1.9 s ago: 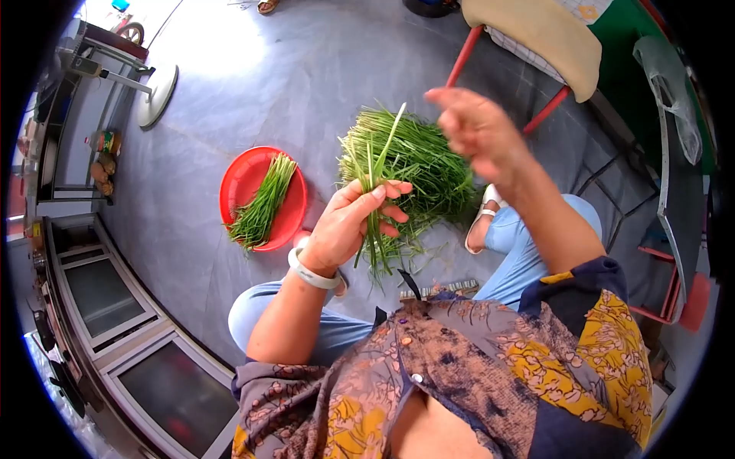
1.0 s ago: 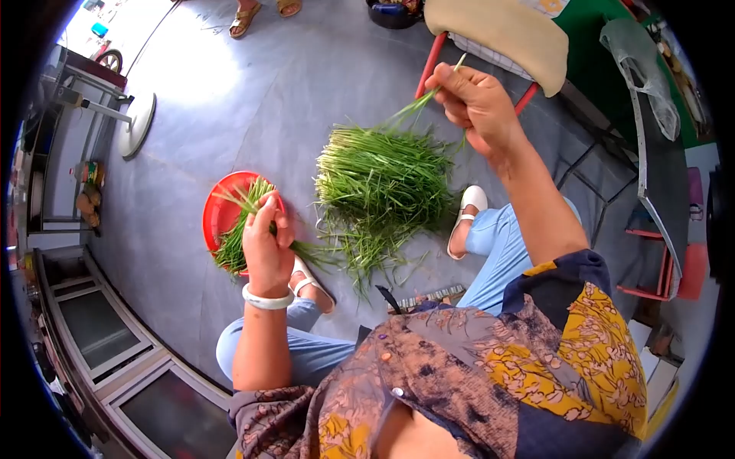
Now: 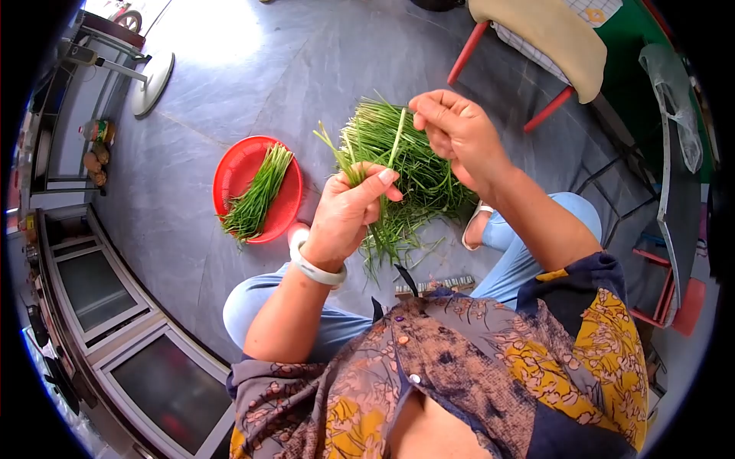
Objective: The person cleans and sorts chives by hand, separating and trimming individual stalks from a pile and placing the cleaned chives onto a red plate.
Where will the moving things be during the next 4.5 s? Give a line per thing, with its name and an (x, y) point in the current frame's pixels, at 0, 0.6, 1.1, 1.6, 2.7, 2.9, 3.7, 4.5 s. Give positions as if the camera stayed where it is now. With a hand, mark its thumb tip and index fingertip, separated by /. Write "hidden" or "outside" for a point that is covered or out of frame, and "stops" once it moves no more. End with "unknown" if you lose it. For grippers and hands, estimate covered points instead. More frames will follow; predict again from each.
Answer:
green chive stalk: (392, 161) (394, 180) (391, 188) (387, 184) (388, 176) (389, 177) (388, 183) (389, 177)
right hand: (422, 103)/(418, 110) (404, 131)/(400, 138) (399, 143)/(398, 150) (401, 144)/(399, 151) (406, 144)/(402, 155) (401, 158)/(399, 168) (402, 164)/(403, 169) (404, 147)/(410, 157)

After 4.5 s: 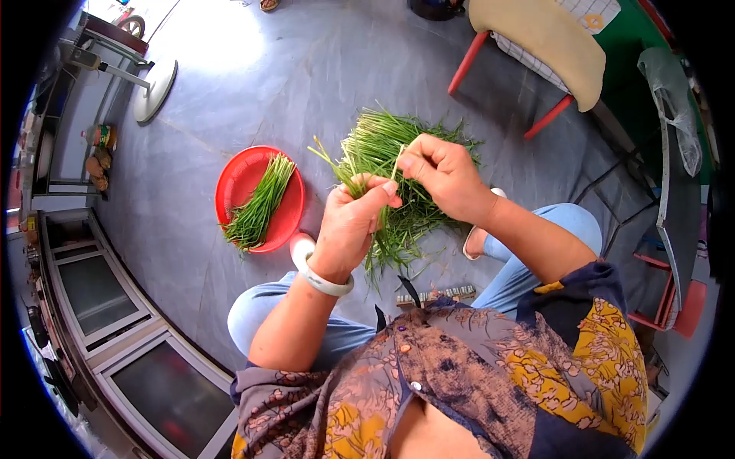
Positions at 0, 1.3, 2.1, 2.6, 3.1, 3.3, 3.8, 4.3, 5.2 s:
small bunch of chives: (356, 190) (357, 182) (344, 183) (353, 182) (356, 183) (352, 182) (355, 183) (385, 191) (305, 197)
green chive stalk: (389, 189) (392, 188) (378, 184) (388, 189) (391, 181) (386, 182) (388, 189) (385, 180) (447, 174)
left hand: (388, 185)/(389, 186) (394, 180)/(390, 178) (377, 173)/(376, 169) (390, 178)/(382, 175) (393, 179)/(391, 176) (388, 178)/(384, 175) (391, 178)/(387, 171) (399, 184)/(414, 182) (313, 167)/(315, 169)
right hand: (404, 160)/(409, 170) (393, 157)/(397, 161) (414, 157)/(408, 156) (394, 156)/(397, 161) (430, 101)/(423, 120) (417, 130)/(423, 149) (396, 152)/(398, 162) (393, 151)/(392, 162) (420, 124)/(416, 132)

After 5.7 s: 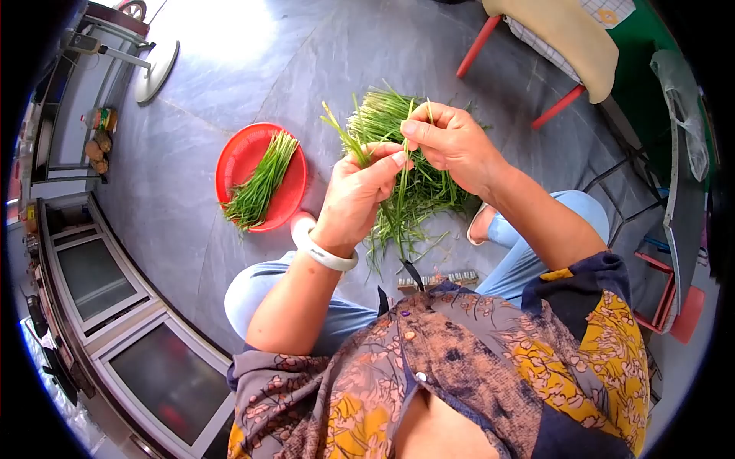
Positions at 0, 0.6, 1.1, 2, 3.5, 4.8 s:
small bunch of chives: (364, 161) (361, 162) (349, 159) (361, 162) (362, 158) (331, 169)
green chive stalk: (439, 155) (446, 132) (445, 157) (442, 146) (448, 147) (471, 153)
green chive stalk: (404, 164) (399, 163) (387, 161) (396, 168) (397, 167) hidden
left hand: (396, 155)/(403, 150) (397, 158)/(398, 150) (380, 154)/(385, 147) (394, 161)/(394, 161) (394, 157)/(397, 156) (328, 144)/(354, 140)
right hand: (407, 123)/(410, 132) (416, 135)/(411, 104) (430, 147)/(430, 149) (408, 151)/(401, 156) (420, 143)/(425, 152) (452, 90)/(445, 104)

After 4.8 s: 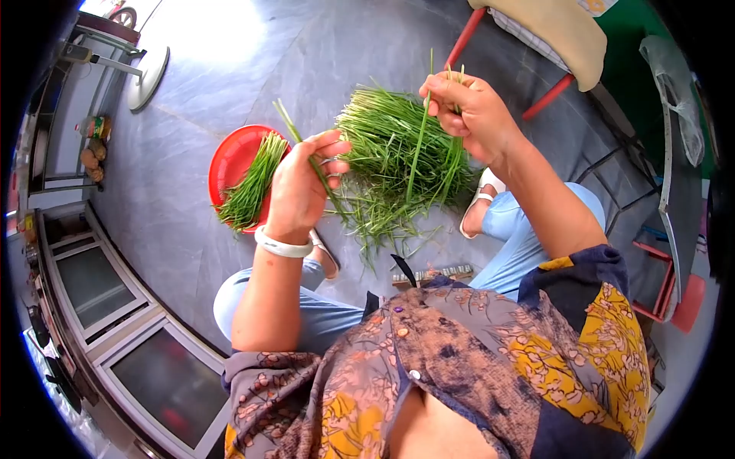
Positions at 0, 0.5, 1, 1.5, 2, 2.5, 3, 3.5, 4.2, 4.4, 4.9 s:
small bunch of chives: (316, 166) (301, 178) (338, 177) (376, 181) (319, 186) (337, 161) (360, 166) (361, 174) (355, 168) (367, 169) (368, 184)
green chive stalk: (455, 143) (474, 120) (430, 140) (424, 135) (476, 126) (452, 140) (434, 154) (464, 123) (466, 102) (440, 154) (444, 146)
left hand: (311, 141)/(338, 136) (298, 151)/(321, 148) (347, 166)/(371, 153) (385, 169)/(410, 165) (326, 166)/(342, 159) (353, 153)/(367, 146) (379, 154)/(395, 143) (390, 189)/(405, 177) (374, 181)/(393, 158) (383, 178)/(401, 163) (378, 172)/(399, 163)
right hand: (432, 80)/(425, 95) (466, 58)/(454, 68) (415, 102)/(402, 107) (385, 129)/(396, 142) (452, 65)/(441, 73) (424, 82)/(418, 92) (405, 100)/(396, 107) (452, 57)/(440, 60) (464, 50)/(451, 65) (396, 110)/(392, 114) (404, 105)/(405, 116)

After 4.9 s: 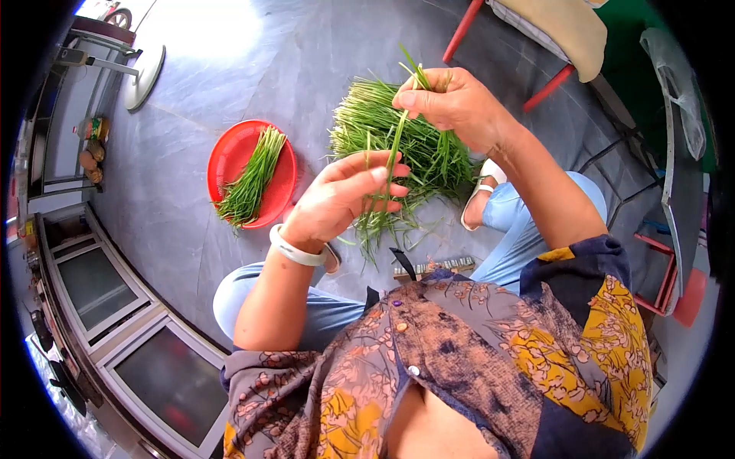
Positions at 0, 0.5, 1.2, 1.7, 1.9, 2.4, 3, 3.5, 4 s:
small bunch of chives: (367, 178) (353, 191) (363, 179) (366, 169) (370, 174) (379, 155) (393, 141) (346, 161) (358, 156)
green chive stalk: (443, 138) (410, 155) (413, 158) (404, 162) (408, 165) (426, 141) (471, 110) (416, 200) (420, 168)
left hand: (377, 165)/(398, 156) (350, 146)/(377, 146) (359, 155)/(376, 134) (357, 156)/(383, 124) (365, 155)/(385, 131) (373, 158)/(386, 167) (348, 179)/(357, 175) (299, 136)/(314, 131) (325, 139)/(341, 138)
right hand: (402, 97)/(403, 108) (396, 117)/(402, 139) (387, 122)/(388, 139) (382, 127)/(374, 138) (382, 126)/(373, 140) (406, 85)/(398, 98) (457, 45)/(442, 55) (382, 184)/(407, 187) (386, 128)/(384, 144)

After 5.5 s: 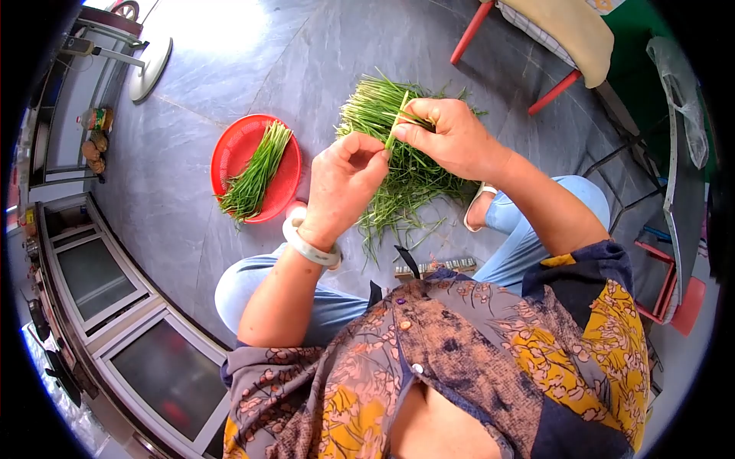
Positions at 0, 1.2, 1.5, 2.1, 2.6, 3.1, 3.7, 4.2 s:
small bunch of chives: (387, 147) (360, 150) (336, 151) (384, 158) (385, 166) stops
green chive stalk: (431, 129) (461, 86) (445, 130) (420, 131) (424, 133) (425, 131) (429, 129) (429, 127)
left hand: (385, 157)/(383, 155) (360, 152)/(355, 152) (336, 142)/(342, 143) (385, 160)/(391, 160) (384, 164)/(397, 160) (388, 170)/(398, 166) (385, 167)/(388, 157) (390, 166)/(389, 155)
right hand: (401, 130)/(407, 131) (430, 87)/(438, 96) (421, 144)/(431, 142) (387, 146)/(380, 133) (395, 151)/(382, 154) (398, 143)/(391, 151) (397, 140)/(390, 146) (407, 136)/(396, 141)

